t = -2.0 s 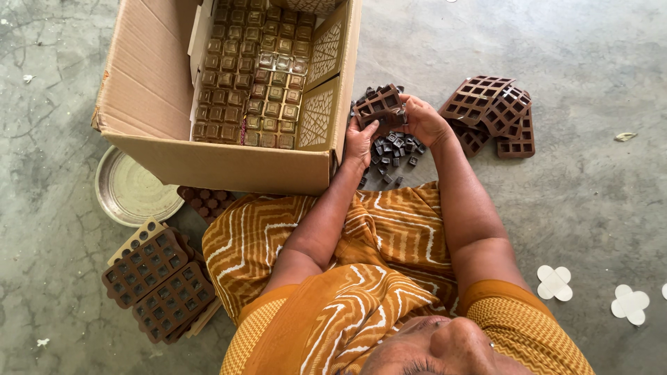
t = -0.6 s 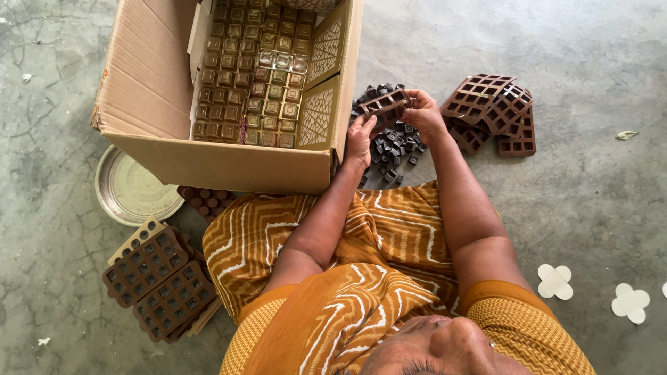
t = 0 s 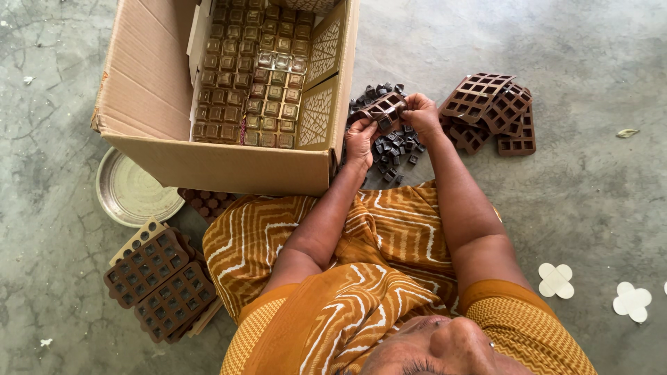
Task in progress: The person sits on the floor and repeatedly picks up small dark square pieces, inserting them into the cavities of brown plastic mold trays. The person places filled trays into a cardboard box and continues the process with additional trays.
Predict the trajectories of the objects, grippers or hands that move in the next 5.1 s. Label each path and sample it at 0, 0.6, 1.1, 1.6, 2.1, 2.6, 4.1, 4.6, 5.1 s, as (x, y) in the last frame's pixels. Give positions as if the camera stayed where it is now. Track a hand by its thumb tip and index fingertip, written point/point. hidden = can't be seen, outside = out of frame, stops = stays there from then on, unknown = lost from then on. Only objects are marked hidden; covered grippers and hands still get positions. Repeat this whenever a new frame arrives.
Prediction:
left hand: (375, 120)/(374, 119) (375, 121)/(375, 112) (371, 119)/(375, 114) (374, 122)/(372, 116) (374, 120)/(363, 110) (384, 127)/(365, 111) stops
right hand: (401, 111)/(403, 104) (400, 112)/(401, 103) (404, 102)/(406, 99) (402, 104)/(403, 99) (397, 110)/(400, 101) (401, 111)/(401, 104) (462, 85)/(507, 55) (481, 84)/(528, 55) (476, 100)/(486, 83)

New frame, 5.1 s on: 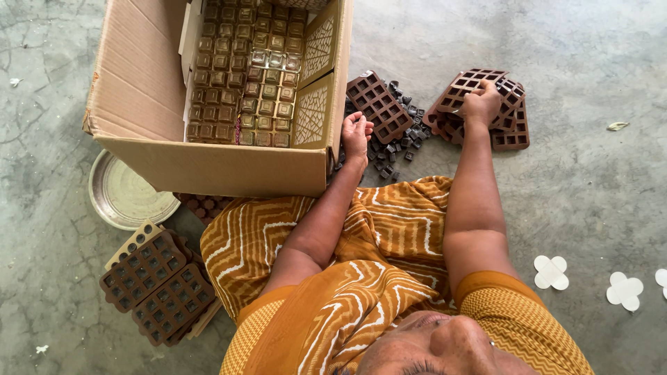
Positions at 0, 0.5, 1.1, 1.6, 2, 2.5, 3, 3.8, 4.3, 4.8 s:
brown silicone mold tray: (377, 106) (375, 105) (473, 69) (476, 76) stops
brown silicone mold tray: (144, 271) (144, 271) (144, 271) (144, 271) (144, 271) (144, 271) (144, 271) (151, 280) (150, 277) (122, 264)
left hand: (363, 116)/(362, 113) (363, 116)/(364, 114) (360, 117)/(352, 111) (377, 149)/(372, 153) (374, 179)/(369, 179) (375, 166)/(372, 161) (265, 177)/(260, 193) (178, 269)/(140, 271) (175, 266)/(152, 272) (119, 272)/(122, 286)
right hand: (472, 97)/(482, 79) (395, 123)/(406, 107) (486, 78)/(487, 75) (398, 159)/(390, 161) (402, 190)/(389, 196) (385, 164)/(377, 161) (368, 155)/(352, 141) (385, 142)/(380, 127) stops

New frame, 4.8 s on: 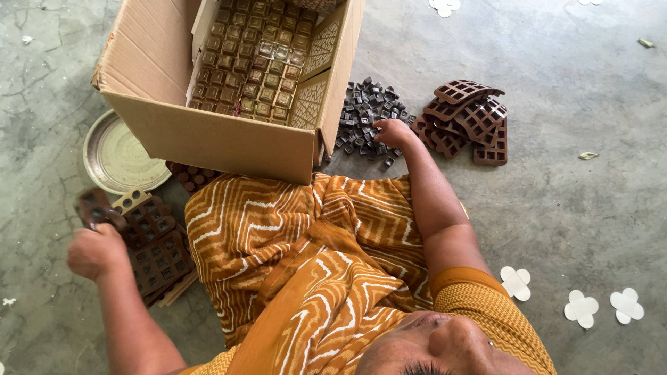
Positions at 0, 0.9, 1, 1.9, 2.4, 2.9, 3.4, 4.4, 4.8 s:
brown silicone mold tray: (100, 211) (382, 105) (368, 102) (383, 122) (371, 123) (370, 123) (368, 125) (370, 129) (375, 122)
left hand: (95, 221)/(95, 236) (371, 114)/(372, 115) (363, 114)/(363, 117) (372, 109)/(372, 100) (357, 110)/(357, 106) (356, 112)/(356, 107) (355, 116)/(356, 109) (361, 115)/(363, 110) (363, 112)/(362, 108)
right hand: (376, 140)/(374, 125) (401, 103)/(400, 98) (392, 103)/(387, 103) (394, 106)/(391, 102) (386, 103)/(380, 107) (387, 99)/(377, 103) (379, 115)/(377, 106) (376, 106)/(376, 105) (385, 99)/(386, 98)

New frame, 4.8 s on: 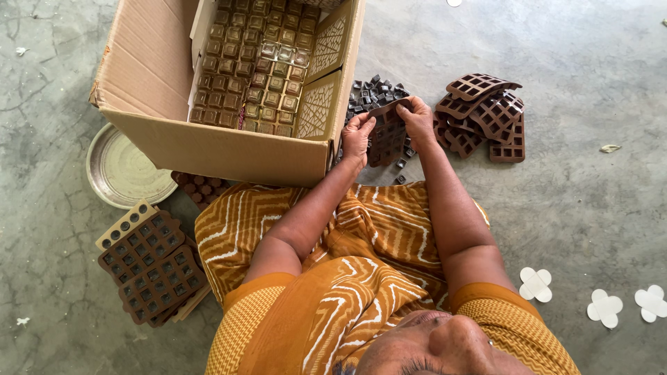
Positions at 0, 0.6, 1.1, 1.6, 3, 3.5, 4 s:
right hand: (397, 105)/(398, 105) (394, 108)/(394, 108) (398, 103)/(399, 103) (393, 110)/(398, 98) (396, 110)/(398, 99) (394, 111)/(390, 100) (390, 129)/(390, 93)

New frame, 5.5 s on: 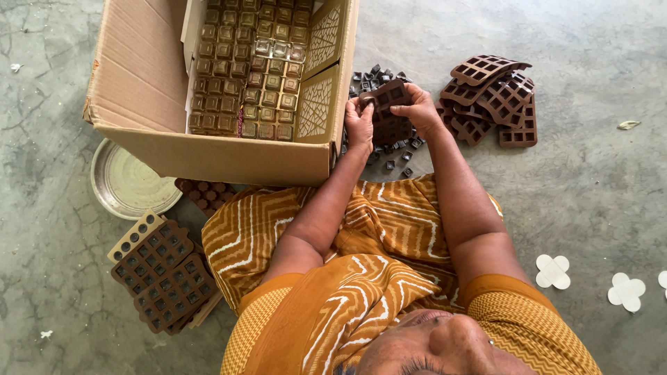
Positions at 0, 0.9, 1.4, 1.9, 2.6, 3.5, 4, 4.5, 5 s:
brown silicone mold tray: (387, 112) (389, 105) (382, 109) (385, 115) (383, 114) (384, 108) (394, 99) stops
left hand: (371, 102)/(365, 99) (379, 108)/(370, 97) (379, 108)/(372, 100) (378, 106)/(372, 99) (377, 105)/(372, 98) (375, 102)/(366, 92) (374, 103)/(375, 101) stops
right hand: (391, 109)/(392, 90) (398, 106)/(399, 87) (399, 104)/(397, 92) (398, 104)/(394, 87) (396, 109)/(394, 87) (400, 110)/(396, 98) (405, 97)/(406, 84) (401, 98)/(405, 87) (399, 100)/(401, 88)

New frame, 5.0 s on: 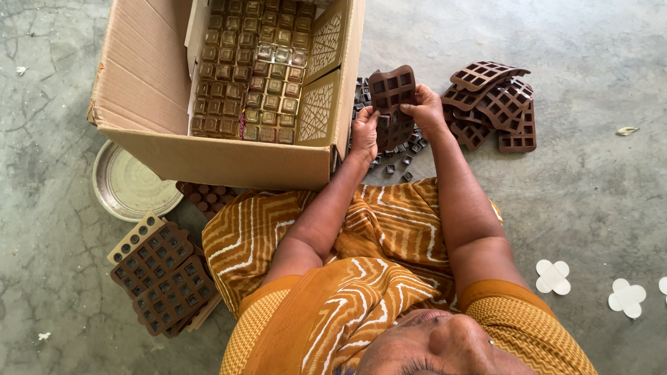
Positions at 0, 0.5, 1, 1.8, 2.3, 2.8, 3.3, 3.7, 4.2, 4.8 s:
right hand: (401, 105)/(403, 93) (402, 104)/(405, 92) (403, 103)/(407, 91) (396, 109)/(399, 91) (394, 109)/(397, 92) (398, 105)/(399, 93) (403, 106)/(400, 91) (405, 113)/(401, 90) (400, 108)/(401, 88) (400, 118)/(397, 108)

